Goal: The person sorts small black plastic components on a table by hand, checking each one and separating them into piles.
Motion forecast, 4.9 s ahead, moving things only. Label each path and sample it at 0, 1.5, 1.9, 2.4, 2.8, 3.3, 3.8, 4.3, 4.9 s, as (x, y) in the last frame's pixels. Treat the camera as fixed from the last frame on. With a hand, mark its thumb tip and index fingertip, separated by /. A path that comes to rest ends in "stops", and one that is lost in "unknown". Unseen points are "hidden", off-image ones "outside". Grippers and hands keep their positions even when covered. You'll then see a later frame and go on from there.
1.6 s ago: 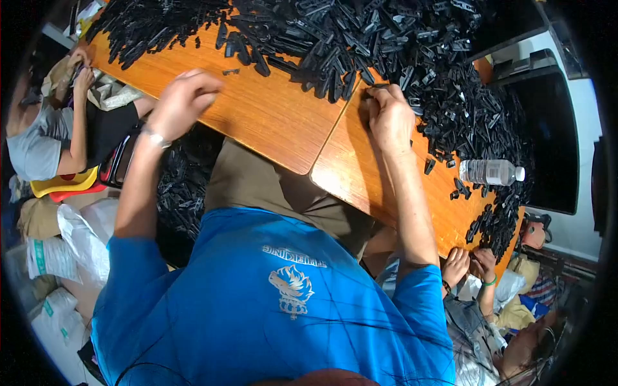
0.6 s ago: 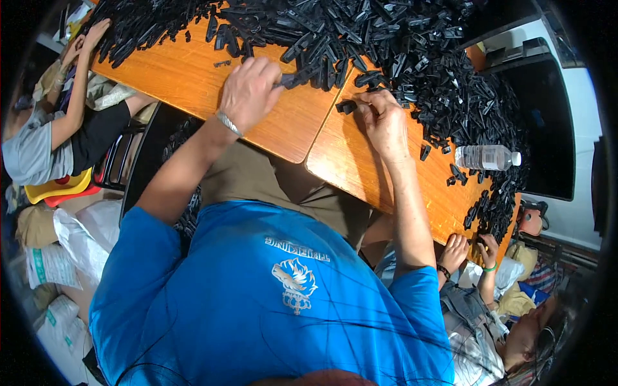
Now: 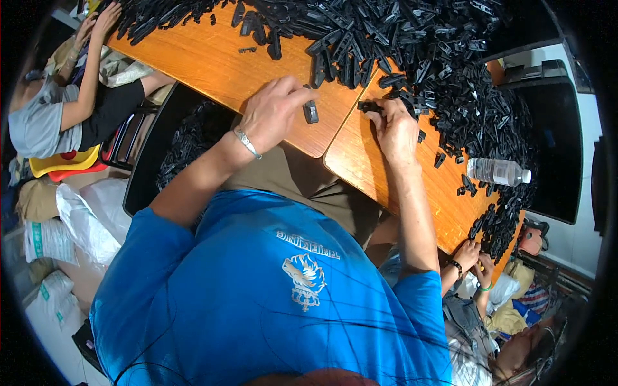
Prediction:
long black plastic clip body: (318, 70) (318, 70) (314, 65) (292, 101) (287, 101) (252, 111) hidden hidden hidden
small black plastic clip piece: hidden (364, 105) (363, 114) (334, 118) (308, 101) hidden hidden hidden hidden
long black plastic clip body: hidden hidden hidden (327, 66) (327, 66) (327, 66) (343, 71) (321, 72) (299, 93)
small black plastic clip piece: hidden hidden hidden hidden hidden hidden hidden (365, 112) (341, 113)
left hand: (297, 107)/(308, 100) (259, 89)/(261, 66) (308, 80)/(311, 62) (280, 105)/(288, 89) (279, 106)/(276, 94) (237, 115)/(240, 105) (326, 79)/(332, 69) (317, 87)/(311, 74) (294, 100)/(293, 86)
right hand: (371, 113)/(379, 104) (361, 112)/(361, 99) (365, 122)/(368, 109) (341, 129)/(338, 113) (312, 110)/(312, 96) (287, 123)/(284, 114) (393, 103)/(390, 92) (365, 119)/(375, 111) (340, 122)/(345, 108)

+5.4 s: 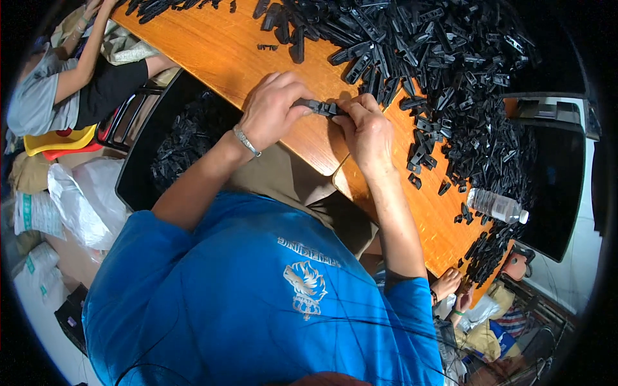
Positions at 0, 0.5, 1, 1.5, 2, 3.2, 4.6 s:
long black plastic clip body: (311, 105) (268, 111) hidden hidden hidden hidden hidden
long black plastic clip body: (358, 68) (358, 68) (361, 74) (358, 71) (355, 68) (326, 125) hidden
left hand: (305, 107)/(307, 97) (247, 115)/(252, 106) (354, 91)/(356, 72) (362, 73)/(351, 63) (349, 77)/(342, 75) (309, 124)/(314, 110) (344, 84)/(359, 82)
right hand: (338, 118)/(339, 105) (321, 142)/(322, 126) outside outside (402, 358)/(402, 346) (408, 160)/(418, 148) (404, 152)/(405, 141)

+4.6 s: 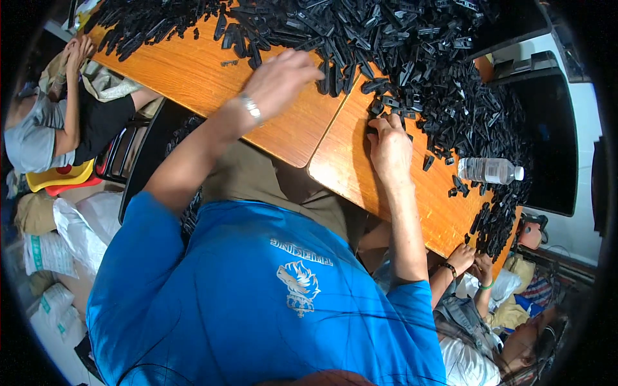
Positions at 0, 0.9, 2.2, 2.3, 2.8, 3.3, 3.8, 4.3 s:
long black plastic clip body: (323, 78) (312, 113) hidden hidden hidden hidden hidden hidden
small black plastic clip piece: (373, 129) (345, 136) hidden hidden hidden hidden hidden hidden
long black plastic clip body: hidden (301, 64) (301, 64) (301, 64) (313, 65) (291, 103) (290, 107) (210, 127)
small black plastic clip piece: hidden hidden hidden (374, 120) (339, 133) (328, 121) (308, 108) hidden
left hand: (302, 82)/(315, 77) (312, 106)/(311, 104) (194, 119)/(200, 105) (239, 92)/(241, 78) (309, 67)/(301, 62) (283, 108)/(284, 94) (281, 111)/(281, 99) (199, 120)/(206, 109)
right hand: (377, 134)/(375, 122) (341, 140)/(346, 132) (365, 131)/(364, 116) (375, 131)/(373, 117) (338, 137)/(345, 131) (328, 132)/(335, 118) (310, 116)/(311, 105) (355, 120)/(351, 113)

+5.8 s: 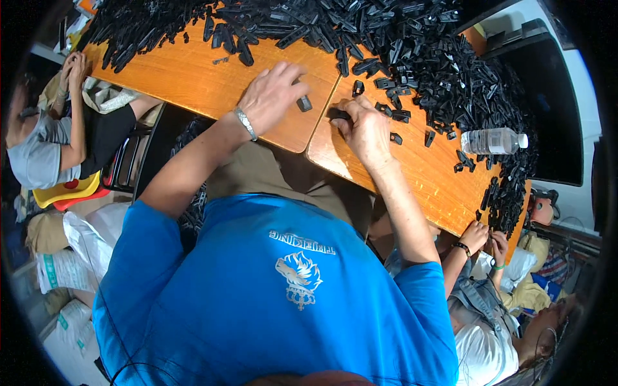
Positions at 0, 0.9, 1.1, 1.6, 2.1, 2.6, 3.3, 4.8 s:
long black plastic clip body: (302, 100) (297, 98) (284, 98) hidden hidden hidden hidden hidden
small black plastic clip piece: (338, 114) (310, 98) hidden hidden hidden hidden hidden hidden
long black plastic clip body: (343, 62) (343, 62) (343, 62) (343, 62) (337, 90) (323, 87) (311, 83) hidden
small black plastic clip piece: (358, 88) (358, 88) (358, 88) (357, 85) (354, 95) (349, 108) (330, 79) hidden
left hand: (289, 95)/(306, 88) (294, 105)/(291, 96) (275, 105)/(274, 98) (314, 69)/(328, 61) (328, 86)/(335, 83) (318, 85)/(317, 73) (303, 88)/(305, 80) (338, 80)/(336, 73)
right hand: (337, 123)/(339, 108) (307, 104)/(308, 95) (294, 107)/(296, 99) (350, 90)/(358, 82) (342, 116)/(346, 105) (347, 117)/(352, 105) (331, 85)/(332, 75) (375, 95)/(378, 86)

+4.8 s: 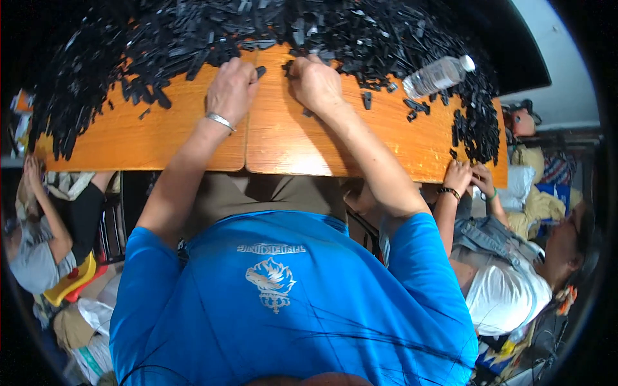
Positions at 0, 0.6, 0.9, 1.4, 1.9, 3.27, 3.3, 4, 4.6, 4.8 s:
long black plastic clip body: (257, 73) (244, 101) (237, 102) (229, 99) hidden hidden hidden hidden hidden hidden
small black plastic clip piece: (289, 68) (264, 100) (259, 96) hidden hidden hidden hidden hidden hidden hidden
long black plastic clip body: hidden hidden hidden hidden hidden (234, 98) (233, 97) (221, 103) (161, 152) hidden
small black plastic clip piece: hidden hidden hidden hidden (290, 71) (273, 104) (273, 104) (241, 92) hidden hidden
left hand: (254, 83)/(249, 78) (235, 102)/(237, 91) (233, 108)/(230, 97) (230, 106)/(226, 99) (180, 102)/(188, 89) (235, 95)/(235, 90) (234, 92)/(233, 88) (220, 108)/(216, 100) (153, 164)/(152, 150) (143, 133)/(141, 120)
right hand: (296, 81)/(296, 71) (270, 105)/(271, 93) (262, 106)/(267, 95) (241, 103)/(242, 95) (294, 79)/(291, 69) (277, 111)/(272, 98) (277, 112)/(272, 97) (244, 101)/(240, 87) (238, 113)/(234, 106) (287, 72)/(287, 64)

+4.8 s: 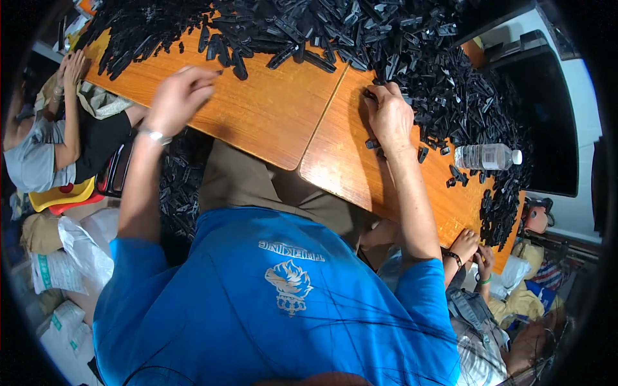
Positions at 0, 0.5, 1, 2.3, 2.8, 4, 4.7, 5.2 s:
long black plastic clip body: (280, 58) hidden hidden (290, 97) (287, 95) hidden hidden hidden
small black plastic clip piece: (370, 94) (350, 97) (343, 106) (314, 97) hidden hidden hidden hidden
small black plastic clip piece: hidden hidden hidden hidden hidden (346, 110) (330, 122) (315, 101)
left hand: (210, 92)/(212, 79) (283, 68)/(279, 64) (286, 83)/(289, 79) (282, 102)/(281, 91) (280, 100)/(280, 92) (300, 64)/(304, 60) (301, 92)/(298, 88) (292, 109)/(289, 101)
right hand: (367, 100)/(369, 93) (355, 106)/(350, 95) (347, 114)/(350, 106) (317, 109)/(320, 95) (302, 98)/(305, 87) (341, 115)/(344, 105) (333, 131)/(334, 119) (322, 110)/(319, 97)

